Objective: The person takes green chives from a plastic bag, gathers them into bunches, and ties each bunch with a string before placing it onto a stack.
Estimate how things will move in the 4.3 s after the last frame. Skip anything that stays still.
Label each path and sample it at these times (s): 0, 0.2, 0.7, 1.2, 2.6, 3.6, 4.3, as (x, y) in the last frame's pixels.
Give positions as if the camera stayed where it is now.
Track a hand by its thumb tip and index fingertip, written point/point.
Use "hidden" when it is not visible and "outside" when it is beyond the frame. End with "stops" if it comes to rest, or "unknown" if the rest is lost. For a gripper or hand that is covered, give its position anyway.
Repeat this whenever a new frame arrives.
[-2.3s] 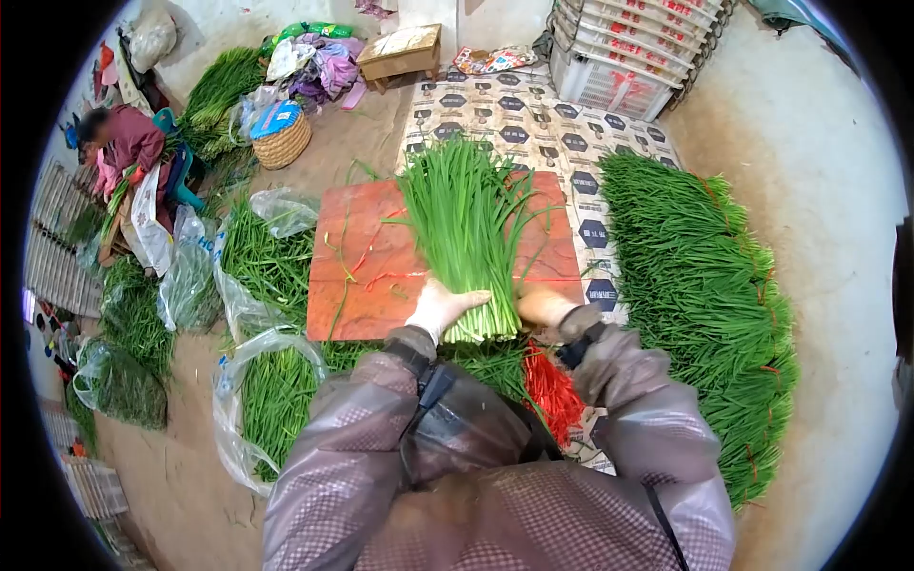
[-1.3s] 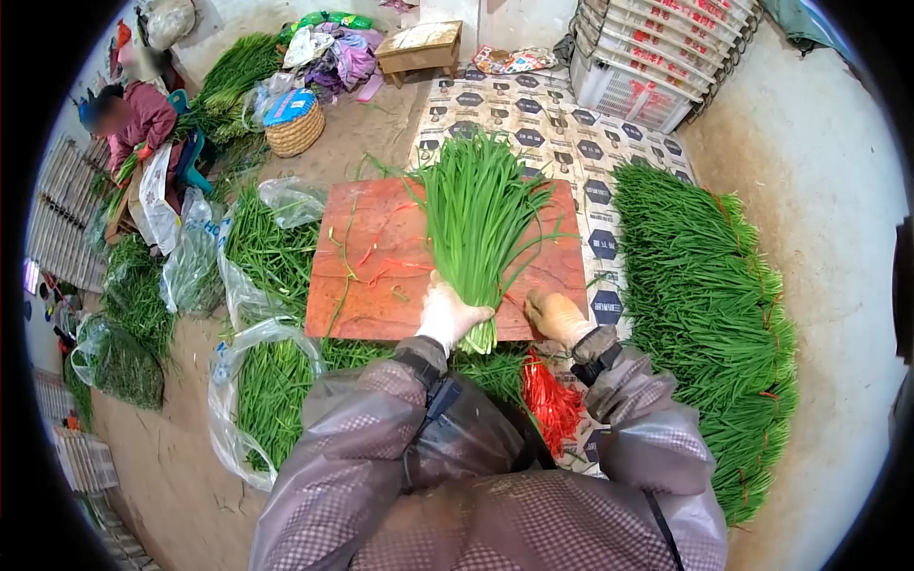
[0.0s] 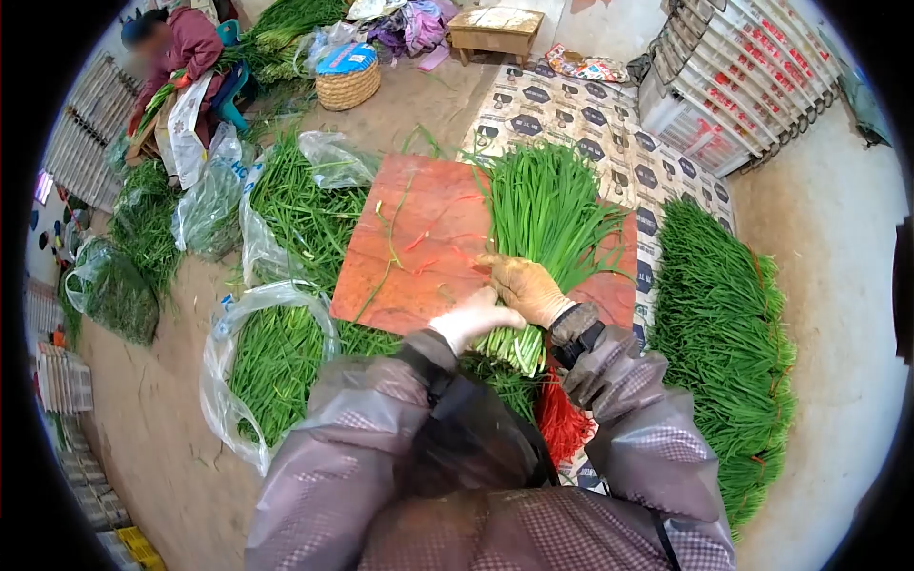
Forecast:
left hand: (514, 321)/(516, 298) (455, 277)/(469, 273) (452, 260)/(447, 257) (464, 275)/(471, 272) (439, 264)/(444, 251) (465, 266)/(468, 267) (466, 269)/(469, 270)

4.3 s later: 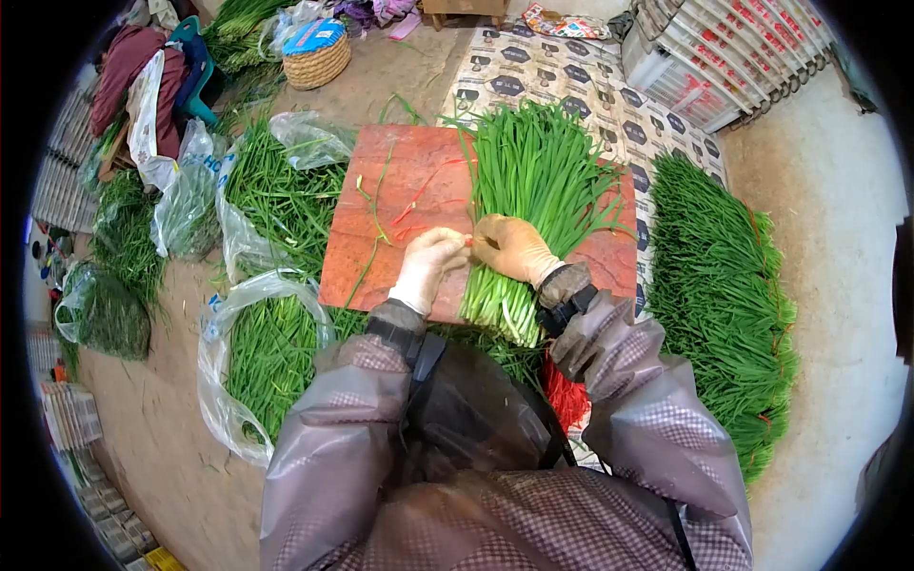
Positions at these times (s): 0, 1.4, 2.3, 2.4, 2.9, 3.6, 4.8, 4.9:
bunch of green chives: (526, 214) (511, 217) (513, 213) (516, 213) (517, 215) (515, 218) (644, 161) (599, 172)
left hand: (457, 239)/(460, 240) (452, 295)/(450, 301) (444, 274)/(448, 256) (465, 276)/(465, 267) (294, 188)/(317, 187) (478, 295)/(479, 236) (512, 290)/(507, 224) (507, 291)/(498, 230)
right hand: (477, 245)/(480, 239) (482, 235)/(478, 233) (488, 229)/(481, 226) (488, 230)/(481, 227) (489, 226)/(480, 224) (469, 233)/(456, 228) (451, 198)/(437, 197) (451, 210)/(442, 205)

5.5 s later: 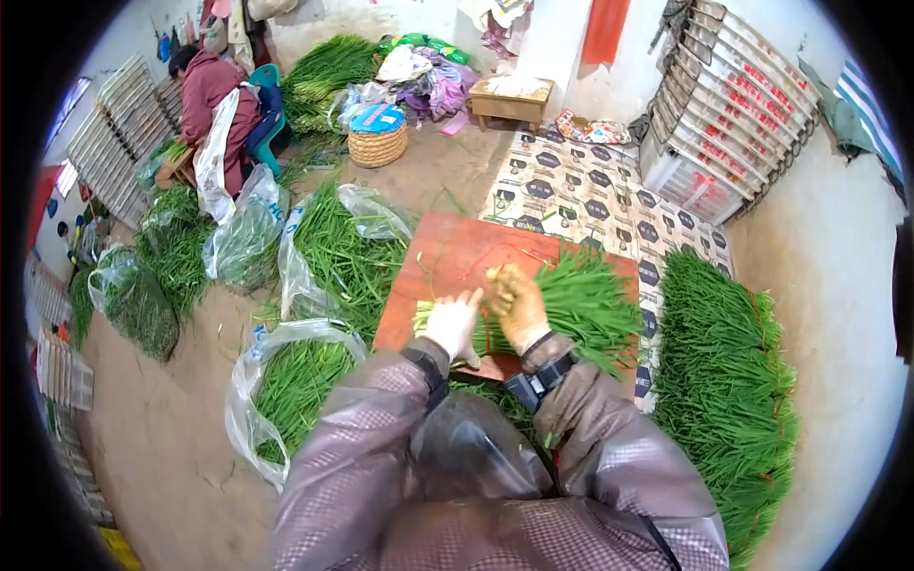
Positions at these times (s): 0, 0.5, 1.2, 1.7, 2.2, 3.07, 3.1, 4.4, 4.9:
bunch of green chives: (540, 311) (536, 322) (541, 319) (544, 316) (545, 315) (549, 316) (549, 317) (410, 353) (380, 380)
red tying string: (487, 323) (482, 336) (484, 348) (486, 346) (486, 346) (488, 344) (487, 345) (446, 429) (407, 437)
left hand: (473, 352)/(479, 284) (478, 351)/(476, 305) (479, 356)/(480, 307) (482, 355)/(482, 307) (483, 355)/(484, 303) (483, 354)/(482, 308) (483, 354)/(481, 307) (388, 381)/(446, 355) (336, 400)/(414, 375)
right hand: (502, 268)/(498, 265) (473, 410)/(473, 409) (615, 307)/(620, 302) (627, 296)/(629, 299) (620, 305)/(617, 295) (662, 211)/(682, 193) (656, 218)/(668, 203) (423, 307)/(452, 266) (525, 269)/(526, 232)

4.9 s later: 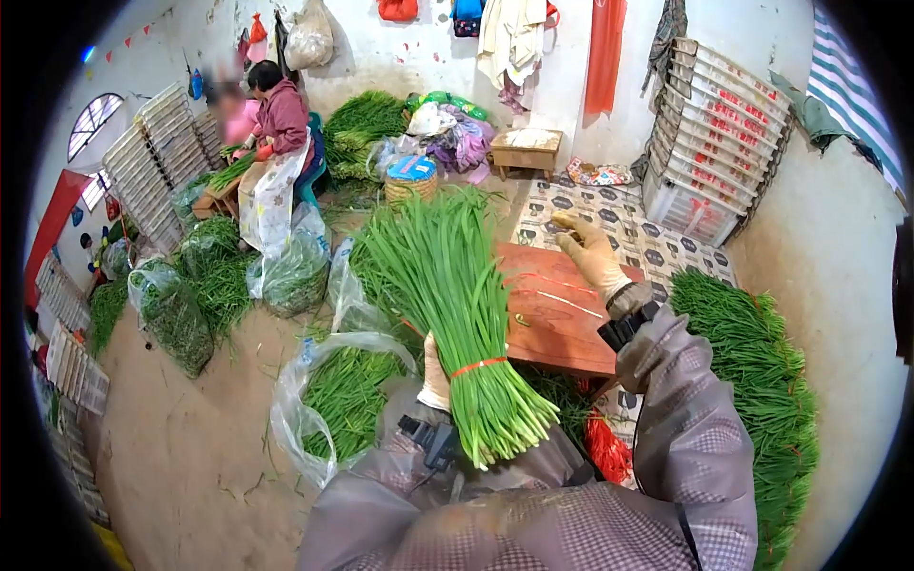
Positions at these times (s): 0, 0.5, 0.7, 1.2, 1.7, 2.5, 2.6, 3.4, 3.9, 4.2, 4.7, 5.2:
bunch of green chives: (460, 317) (440, 314) (433, 310) (422, 310) (413, 311) (378, 303) (381, 301) (397, 300) (382, 294) (353, 288) (439, 250) (660, 228)
red tying string: (478, 365) (460, 348) (451, 341) (436, 328) (422, 317) (373, 299) (377, 298) (390, 296) (385, 300) (360, 287) (507, 262) (628, 239)
left hand: (426, 330)/(483, 318) (403, 324)/(459, 306) (393, 322)/(446, 301) (384, 318)/(430, 296) (376, 319)/(419, 299) (340, 307)/(367, 286) (344, 307)/(371, 285) (364, 312)/(400, 288) (347, 313)/(391, 280) (321, 307)/(356, 276) (458, 287)/(463, 257) (604, 380)/(608, 289)
right hand: (557, 240)/(556, 219) (511, 324)/(506, 335) (511, 347)/(514, 363) (513, 402)/(490, 387) (503, 365)/(503, 360) (557, 382)/(548, 372) (534, 362)/(523, 355) (492, 351)/(493, 364) (534, 356)/(527, 364) (603, 396)/(602, 396) (522, 284)/(486, 266) (634, 237)/(623, 201)

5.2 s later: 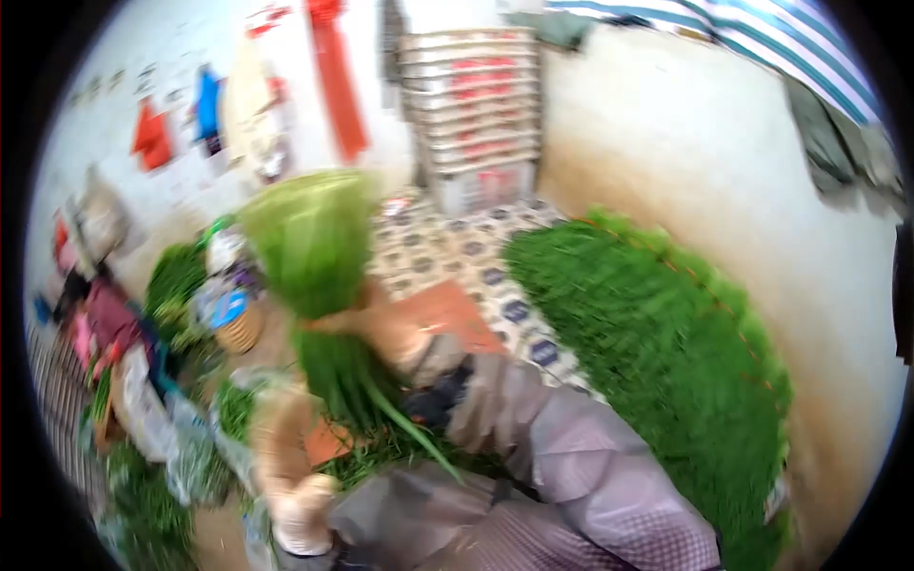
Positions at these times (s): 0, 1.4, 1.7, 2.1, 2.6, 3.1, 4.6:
bunch of green chives: (328, 307) (397, 265) (584, 279) (875, 440) (769, 480) hidden hidden
red tying string: (326, 325) (398, 267) (580, 268) hidden hidden hidden hidden
left hand: (352, 485)/(314, 399) (441, 357)/(422, 306) (592, 441)/(596, 355) (501, 337)/(501, 322) (375, 374)/(376, 367) (267, 471)/(268, 464) (328, 417)/(321, 403)
right hand: (319, 328)/(309, 289) (454, 429)/(472, 332) (551, 445)/(602, 375) (837, 486)/(847, 476) (702, 483)/(708, 480) (560, 444)/(561, 441) (424, 358)/(425, 351)

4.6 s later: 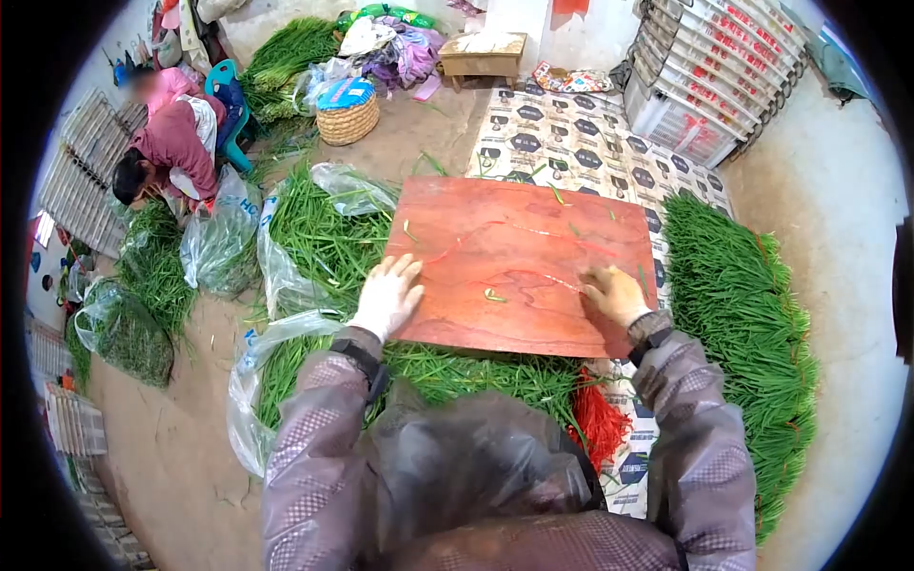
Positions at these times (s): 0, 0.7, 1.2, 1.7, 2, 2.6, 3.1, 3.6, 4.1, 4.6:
clear plastic bag of chives: (286, 388) (286, 388) (286, 388) (290, 403) (305, 406) (323, 403) (313, 386) (321, 388) stops
left hand: (423, 293)/(422, 268) (371, 295)/(366, 272) (301, 471)/(295, 458) (263, 446)/(244, 434) (308, 455)/(294, 442) (360, 502)/(361, 503) (273, 370)/(270, 360) (281, 362)/(272, 348) (299, 358)/(277, 347) (295, 366)/(285, 358)
right hand: (585, 289)/(588, 280) (610, 303)/(613, 299) (447, 319)/(455, 311) (361, 415)/(350, 408) (379, 408)/(372, 402) (327, 392)/(330, 388) (303, 319)/(306, 310) (316, 339)/(312, 328) (319, 329)/(323, 326) (317, 318)/(319, 315)

